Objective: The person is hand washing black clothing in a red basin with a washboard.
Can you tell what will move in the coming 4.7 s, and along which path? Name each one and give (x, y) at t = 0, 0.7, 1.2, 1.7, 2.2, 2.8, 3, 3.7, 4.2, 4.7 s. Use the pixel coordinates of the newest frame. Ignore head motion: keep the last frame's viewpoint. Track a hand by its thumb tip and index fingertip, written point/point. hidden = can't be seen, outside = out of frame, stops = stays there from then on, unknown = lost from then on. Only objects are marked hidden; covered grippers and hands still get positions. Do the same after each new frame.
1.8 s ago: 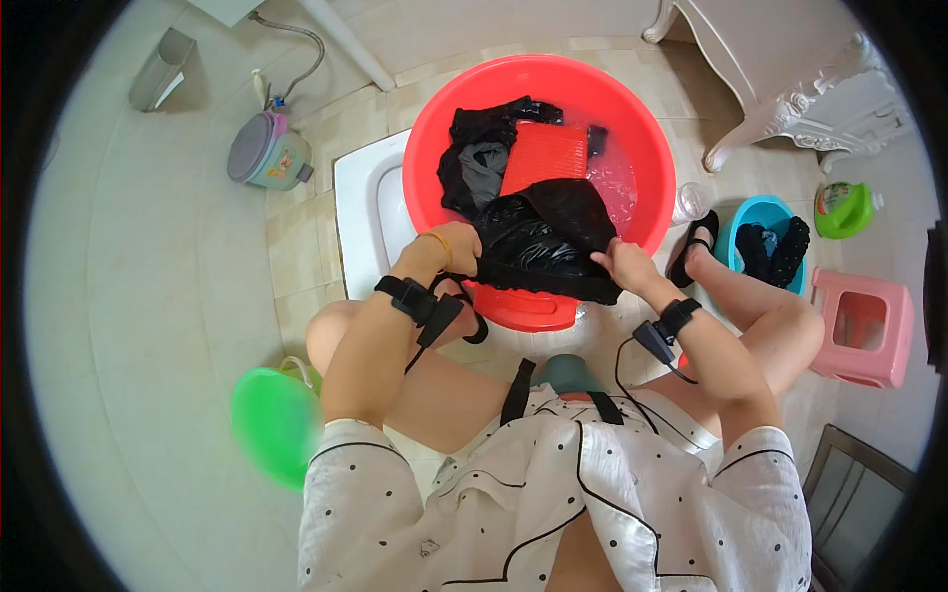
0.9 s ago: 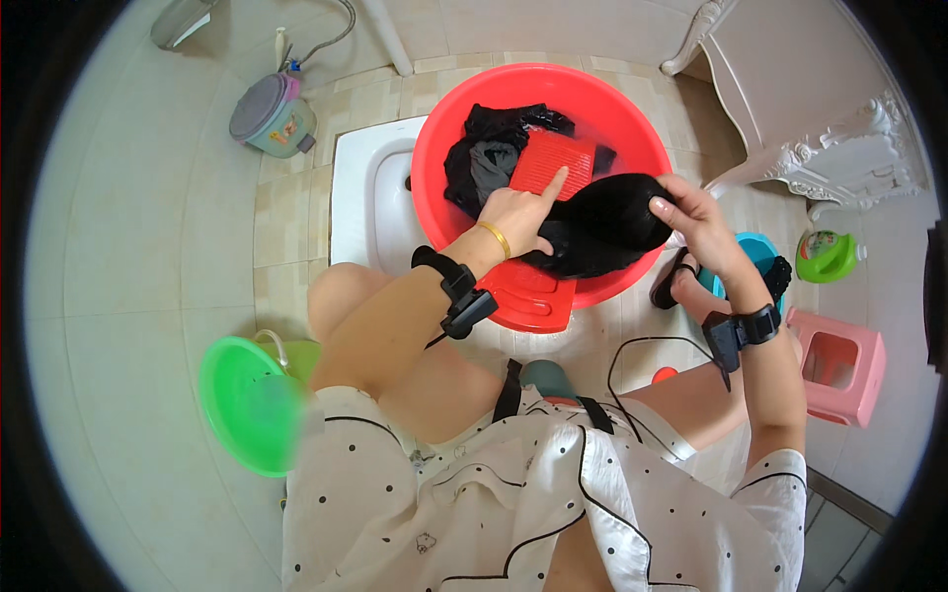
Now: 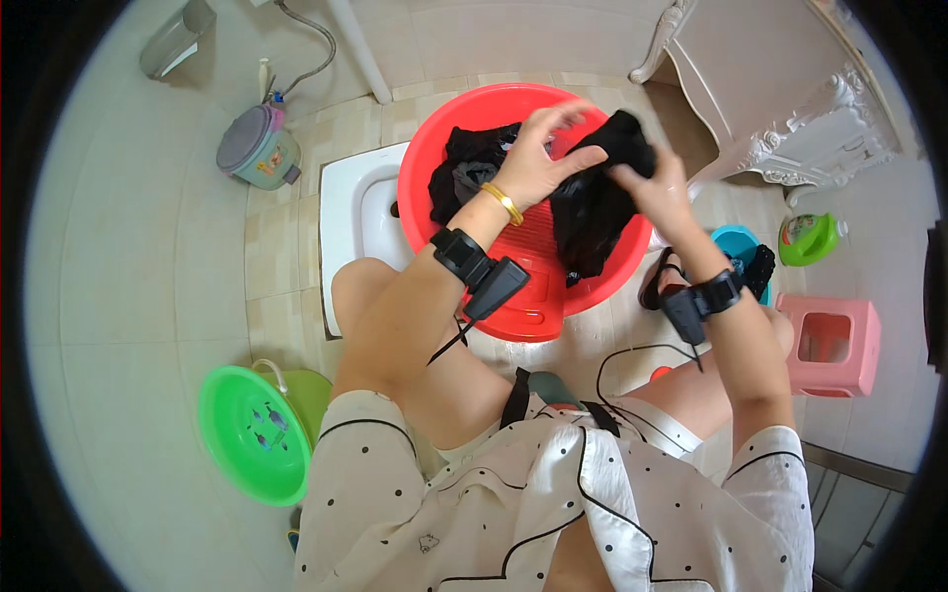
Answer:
black padded bra: (600, 192) (589, 141) (543, 207) (607, 172) (594, 218) (595, 213) (609, 179) (591, 224) (594, 175) (596, 217)
left hand: (600, 157)/(589, 107) (594, 215)/(588, 207) (560, 207)/(575, 221) (505, 150)/(525, 174) (499, 154)/(525, 170) (538, 198)/(539, 202) (538, 189)/(540, 194) (523, 195)/(527, 193) (495, 265)/(491, 264) (532, 260)/(526, 252)
right hand: (613, 169)/(621, 150) (605, 87)/(613, 83) (537, 263)/(557, 202) (642, 164)/(651, 132) (586, 258)/(583, 255) (616, 215)/(602, 210) (648, 163)/(635, 149) (584, 266)/(575, 267) (624, 162)/(617, 146) (591, 264)/(588, 263)

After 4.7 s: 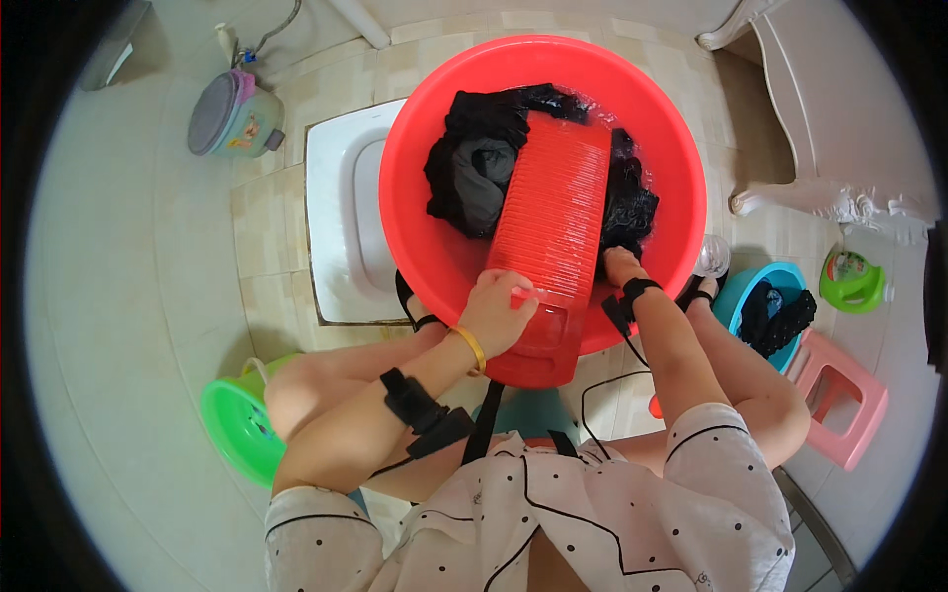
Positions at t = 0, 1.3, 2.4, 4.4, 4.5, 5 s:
black padded bra: (627, 207) (566, 329) (602, 296) (590, 278) (597, 285) (624, 318)
left hand: (531, 305)/(527, 287) (485, 262)/(566, 261) (567, 307)/(610, 306) (604, 318)/(585, 284) (605, 306)/(611, 296) (584, 309)/(632, 332)
right hand: (611, 263)/(609, 259) (596, 409)/(592, 383) (674, 270)/(604, 260) (603, 234)/(587, 244) (677, 222)/(618, 239) (701, 275)/(649, 260)

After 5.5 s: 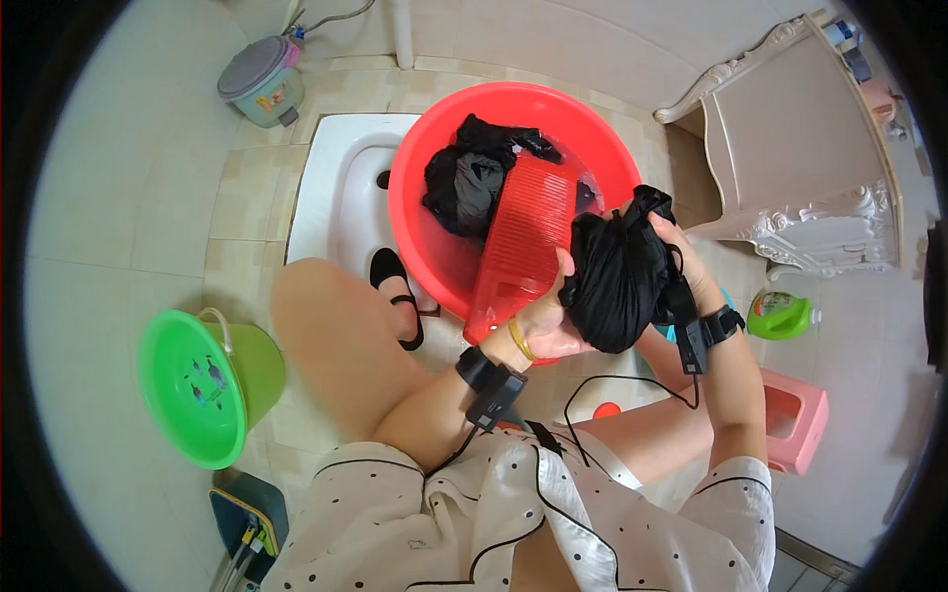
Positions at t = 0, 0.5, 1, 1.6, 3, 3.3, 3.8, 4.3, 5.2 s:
black padded bra: (619, 272) (601, 266) (552, 272) (580, 269) (754, 329) (716, 333) stops
red plastic washboard: (524, 252) (524, 252) (524, 252) (524, 252) (534, 252) (532, 253) (528, 259) (535, 263) (550, 259)
left hand: (559, 246)/(636, 272) (617, 318)/(611, 267) (577, 310)/(544, 272) (586, 322)/(587, 257) (533, 275)/(524, 244) (530, 283)/(521, 253) (520, 273)/(512, 249) (519, 286)/(500, 268) (463, 237)/(464, 217)
right hand: (651, 213)/(623, 209) (579, 253)/(577, 230) (545, 251)/(558, 239) (625, 261)/(604, 248) (776, 318)/(798, 328) (751, 282)/(751, 289) (765, 275)/(730, 268) (590, 293)/(593, 285) (560, 374)/(561, 322)

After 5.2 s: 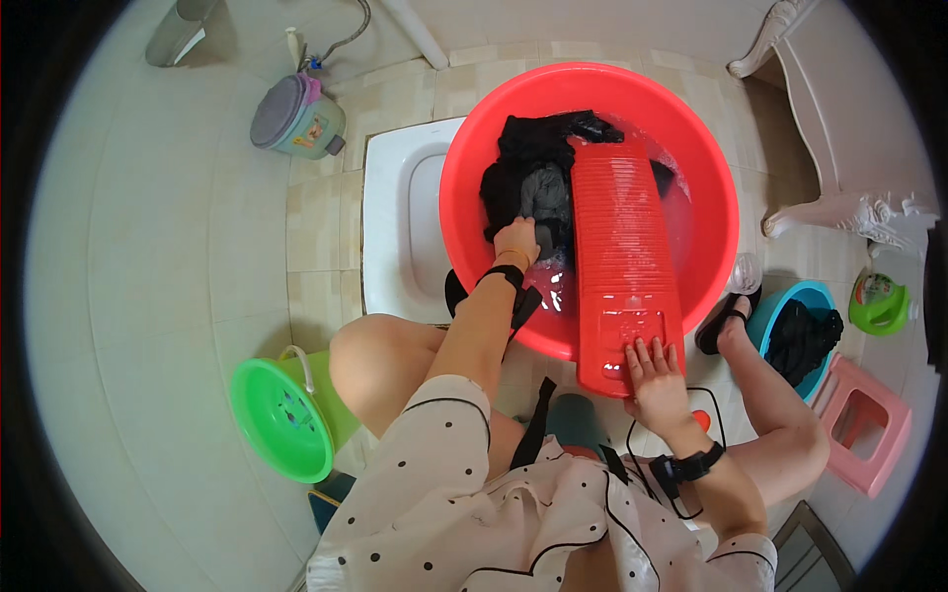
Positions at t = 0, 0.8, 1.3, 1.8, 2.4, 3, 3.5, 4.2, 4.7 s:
red plastic washboard: (625, 266) (719, 191) (732, 187) (750, 165) (801, 209) (811, 211) (814, 249) (787, 215) (784, 223)
black garment: (533, 141) (533, 141) (552, 169) (564, 185) (599, 187) (605, 213) (583, 237) (593, 222) (599, 228)
gray garment: (544, 203) (600, 248) (681, 295) stops
left hand: (532, 247)/(530, 224) (594, 294)/(586, 281) (506, 179)/(487, 147) (518, 216)/(521, 224) (570, 212)/(554, 195) (520, 161)/(517, 160) (577, 318)/(572, 298) (609, 294)/(600, 257) (605, 308)/(591, 282)
right hand: (634, 398)/(635, 344) (782, 239)/(799, 202) (803, 250)/(817, 216) (808, 216)/(817, 205) (848, 242)/(857, 232) (849, 242)/(858, 228) (846, 262)/(858, 253) (807, 267)/(825, 242) (808, 276)/(824, 251)

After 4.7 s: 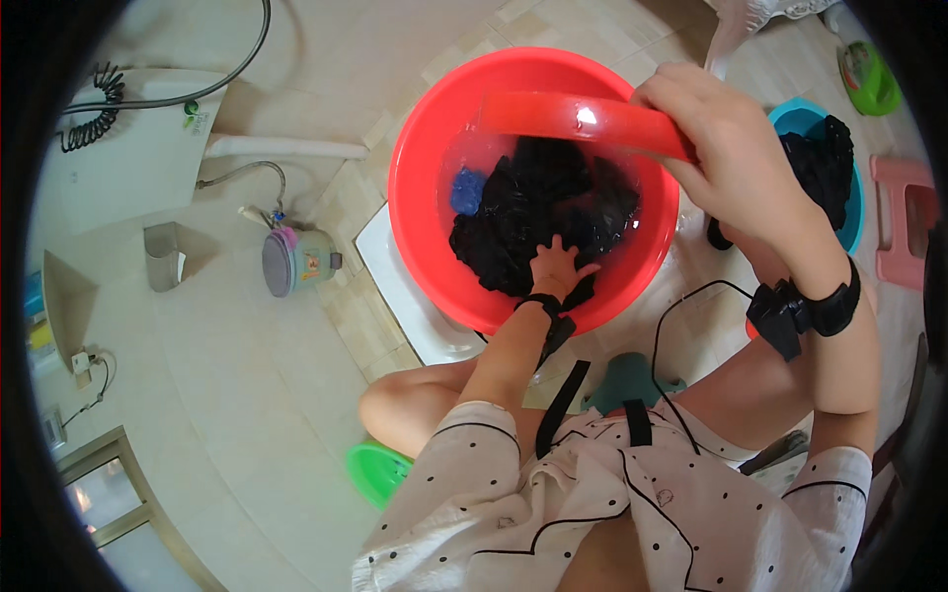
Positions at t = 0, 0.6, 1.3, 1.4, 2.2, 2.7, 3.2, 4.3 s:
red plastic washboard: (581, 123) (576, 150) (560, 239) (555, 250) (520, 286) (520, 286) (570, 239) (563, 239)
black garment: (526, 215) (534, 229) (405, 280) (396, 303) (330, 156) (321, 151) (456, 274) (462, 173)
left hand: (595, 269)/(574, 252) (529, 273)/(526, 268) (362, 217)/(336, 220) (378, 224)/(353, 227) (304, 238)/(312, 208) (424, 199)/(381, 175) (514, 275)/(500, 264) (496, 235)/(483, 224)
right hand: (666, 144)/(651, 105) (652, 167)/(650, 131) (637, 322)/(619, 301) (637, 343)/(608, 309) (298, 141)/(287, 113) (288, 126)/(289, 119) (609, 239)/(626, 219) (712, 197)/(706, 168)

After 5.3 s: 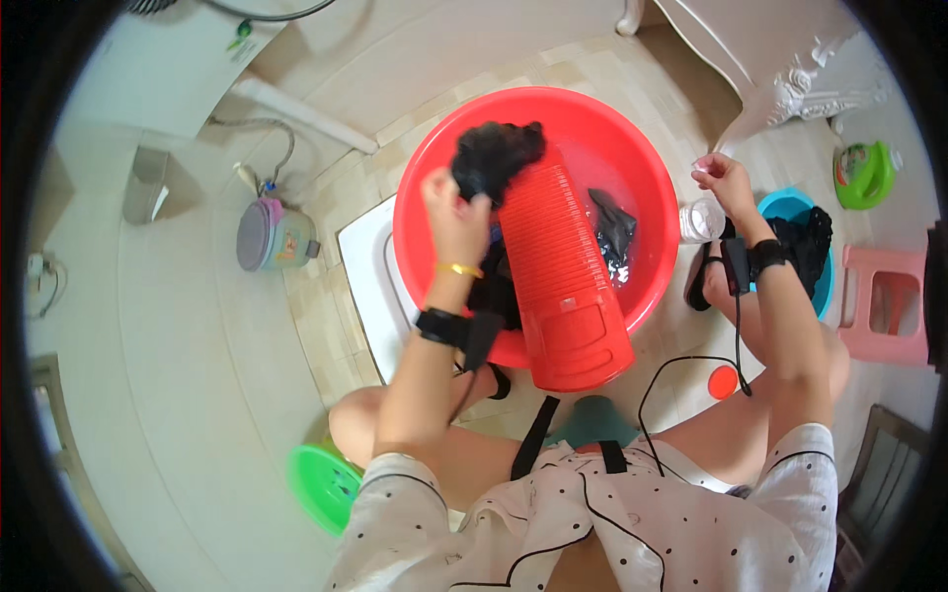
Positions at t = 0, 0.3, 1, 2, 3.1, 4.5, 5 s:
black garment: (493, 160) (558, 246) (542, 250) (530, 269) (538, 260) (557, 258) (556, 271)
left hand: (480, 197)/(465, 173) (549, 325)/(547, 308) (553, 315)/(540, 299) (519, 281)/(507, 256) (526, 263)/(516, 252) (551, 263)/(540, 252) (545, 260)/(536, 247)
right hand: (695, 173)/(696, 166) (633, 203)/(630, 200) (596, 298)/(557, 263) (541, 275)/(545, 262) (554, 241)/(578, 234) (569, 271)/(569, 247) (556, 255)/(568, 240)

